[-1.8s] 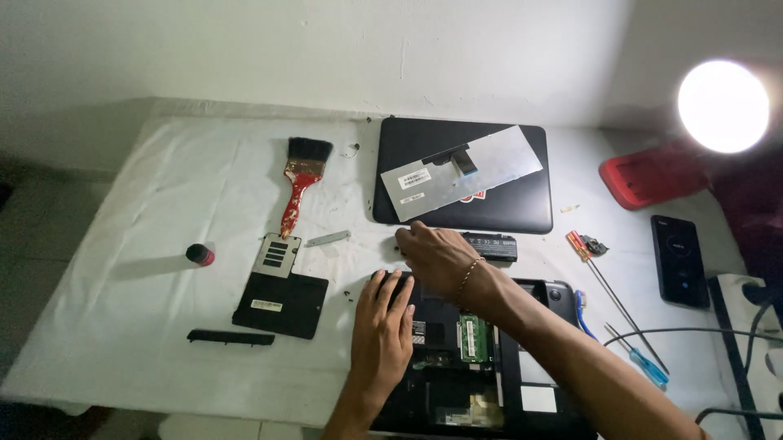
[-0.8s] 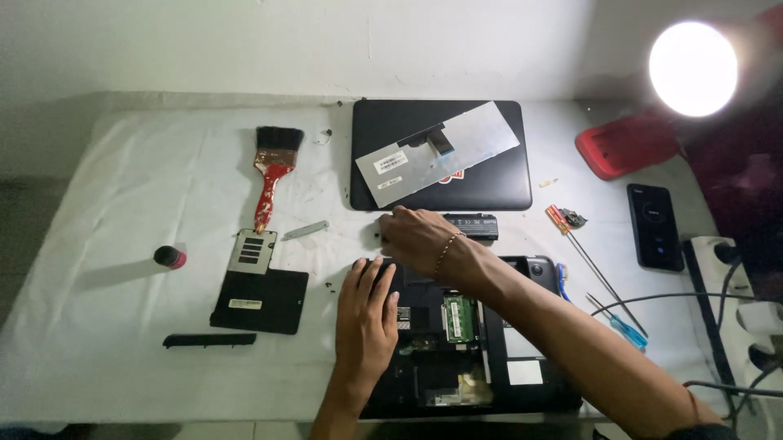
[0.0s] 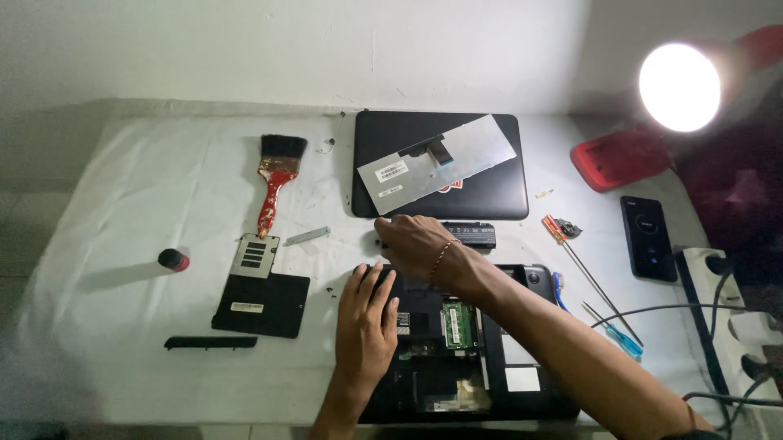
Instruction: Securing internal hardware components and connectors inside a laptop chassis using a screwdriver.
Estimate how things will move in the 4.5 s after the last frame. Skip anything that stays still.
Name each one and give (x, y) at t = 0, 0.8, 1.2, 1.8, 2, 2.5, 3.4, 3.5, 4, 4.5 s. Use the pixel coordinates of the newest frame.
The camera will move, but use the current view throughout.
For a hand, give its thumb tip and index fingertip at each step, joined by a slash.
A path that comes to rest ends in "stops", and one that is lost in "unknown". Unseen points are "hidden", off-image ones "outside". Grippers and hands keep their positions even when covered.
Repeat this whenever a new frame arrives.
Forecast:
right hand: (387, 244)/(392, 241) (389, 244)/(397, 246) (388, 237)/(398, 232) (403, 249)/(392, 241) (394, 242)/(398, 235) (380, 252)/(390, 238) (403, 253)/(390, 244) (399, 244)/(393, 244) (390, 240)/(395, 238) (392, 251)/(399, 242)

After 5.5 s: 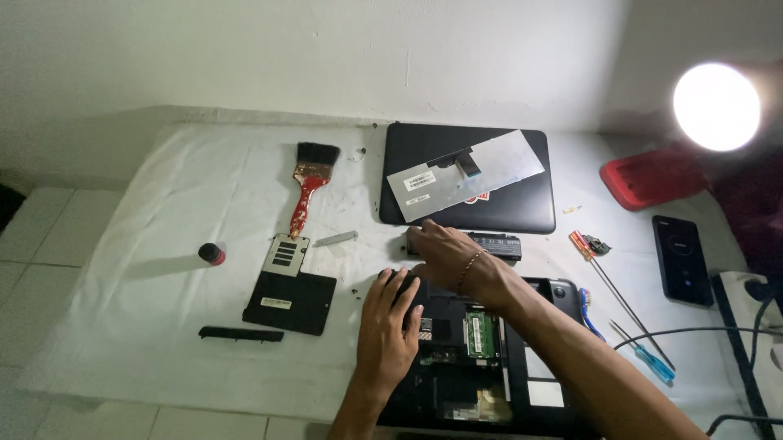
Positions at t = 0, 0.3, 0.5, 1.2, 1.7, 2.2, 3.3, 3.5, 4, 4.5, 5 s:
red and black handled screwdriver: hidden hidden hidden hidden (417, 222) (414, 224) (414, 224) (416, 223) (417, 223) (448, 239) (486, 259)
left hand: (418, 305)/(418, 279) (419, 305)/(418, 278) (419, 305)/(418, 278) (419, 305)/(418, 277) (418, 305)/(417, 276) (418, 305)/(417, 277) (419, 305)/(416, 276) (420, 306)/(417, 277) (419, 306)/(417, 277) (416, 297)/(418, 290) (385, 229)/(384, 235)
right hand: (416, 267)/(417, 248) (413, 255)/(422, 250) (422, 264)/(415, 256) (418, 249)/(421, 247) (418, 247)/(419, 243) (413, 253)/(418, 245) (419, 255)/(414, 246) (425, 251)/(418, 249) (423, 255)/(417, 248) (430, 238)/(424, 231) (466, 259)/(471, 238)

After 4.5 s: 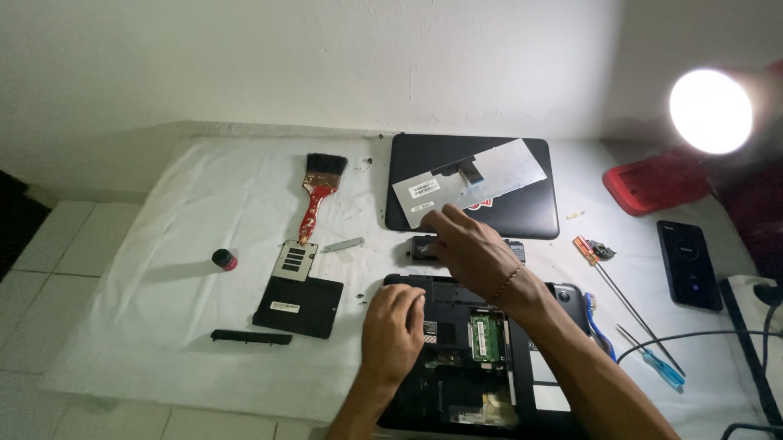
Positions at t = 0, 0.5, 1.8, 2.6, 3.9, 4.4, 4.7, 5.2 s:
red and black handled screwdriver: (453, 243) (489, 262) (548, 333) (546, 326) (552, 325) (472, 259) (474, 267) (469, 277)
left hand: (422, 299)/(423, 293) (391, 234)/(390, 241) (424, 247)/(416, 259) (361, 275)/(361, 270) (418, 243)/(427, 233) (420, 256)/(429, 254) (426, 257)/(428, 252) (431, 265)/(434, 258)
right hand: (434, 241)/(428, 234) (470, 262)/(475, 241) (540, 328)/(539, 316) (541, 326)/(541, 312) (541, 328)/(543, 308) (472, 277)/(468, 242) (473, 276)/(463, 258) (465, 287)/(457, 265)

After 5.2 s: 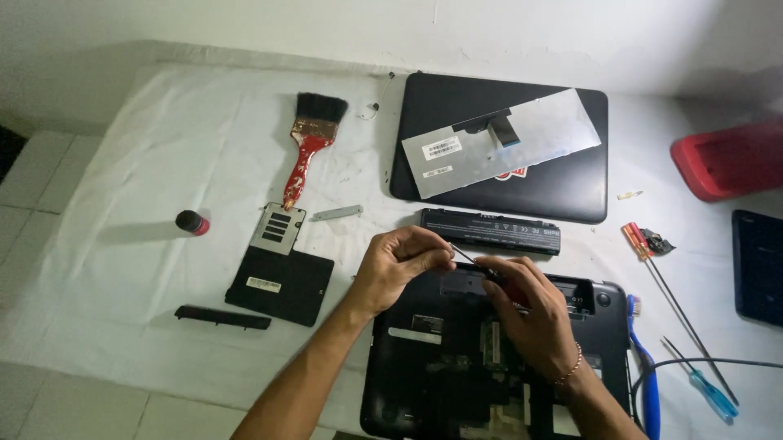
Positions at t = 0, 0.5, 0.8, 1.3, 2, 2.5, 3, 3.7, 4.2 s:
red and black handled screwdriver: (495, 276) (491, 281) (486, 277) (510, 275) (405, 362) (371, 360) hidden hidden hidden
left hand: (448, 260)/(452, 251) (440, 258)/(440, 246) (440, 268)/(442, 252) (442, 275)/(446, 257) (409, 237)/(389, 241) (412, 238)/(391, 245) (414, 238)/(392, 245) stops
right hand: (488, 288)/(481, 260) (484, 293)/(478, 267) (488, 288)/(479, 263) (502, 284)/(513, 263) (394, 366)/(384, 354) (375, 359)/(362, 350) (361, 354)/(352, 358) (355, 341)/(353, 338) (351, 344)/(355, 341)

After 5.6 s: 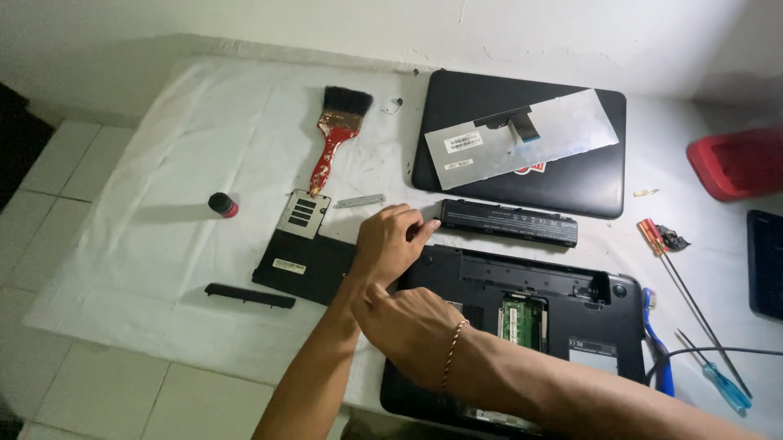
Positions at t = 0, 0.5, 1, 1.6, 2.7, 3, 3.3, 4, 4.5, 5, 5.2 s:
red and black handled screwdriver: hidden hidden hidden hidden hidden hidden hidden (564, 320) (592, 417) outside outside
left hand: (437, 224)/(417, 234) (438, 224)/(417, 234) (437, 225)/(417, 232) (438, 225)/(418, 234) (437, 223)/(417, 232) (408, 195)/(397, 212) (347, 237)/(343, 247) (381, 275)/(383, 260) (414, 331)/(411, 319) outside outside
right hand: (397, 323)/(361, 288) (397, 338)/(367, 322) (395, 346)/(366, 323) (389, 321)/(380, 321) (397, 337)/(386, 338) (427, 345)/(386, 328) (421, 324)/(390, 319) (550, 325)/(551, 303) (582, 423)/(589, 402) outside outside

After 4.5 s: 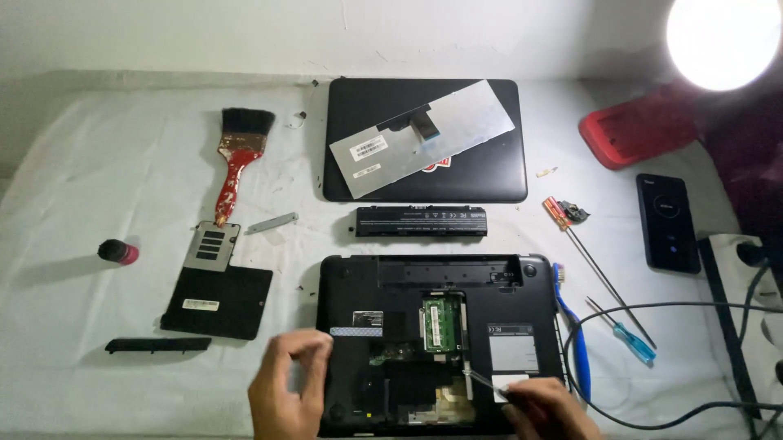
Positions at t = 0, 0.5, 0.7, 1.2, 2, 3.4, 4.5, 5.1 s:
red and black handled screwdriver: (514, 397) outside outside outside (537, 434) (501, 419) (512, 417) (515, 407)
left hand: (326, 349)/(323, 337) outside outside outside (487, 419)/(498, 400) (427, 411)/(425, 399) (362, 355)/(349, 323) (363, 356)/(347, 324)
right hand: (506, 406)/(509, 384) outside outside outside outside/(549, 420) (511, 435)/(497, 412) (516, 435)/(500, 402) (496, 422)/(501, 390)

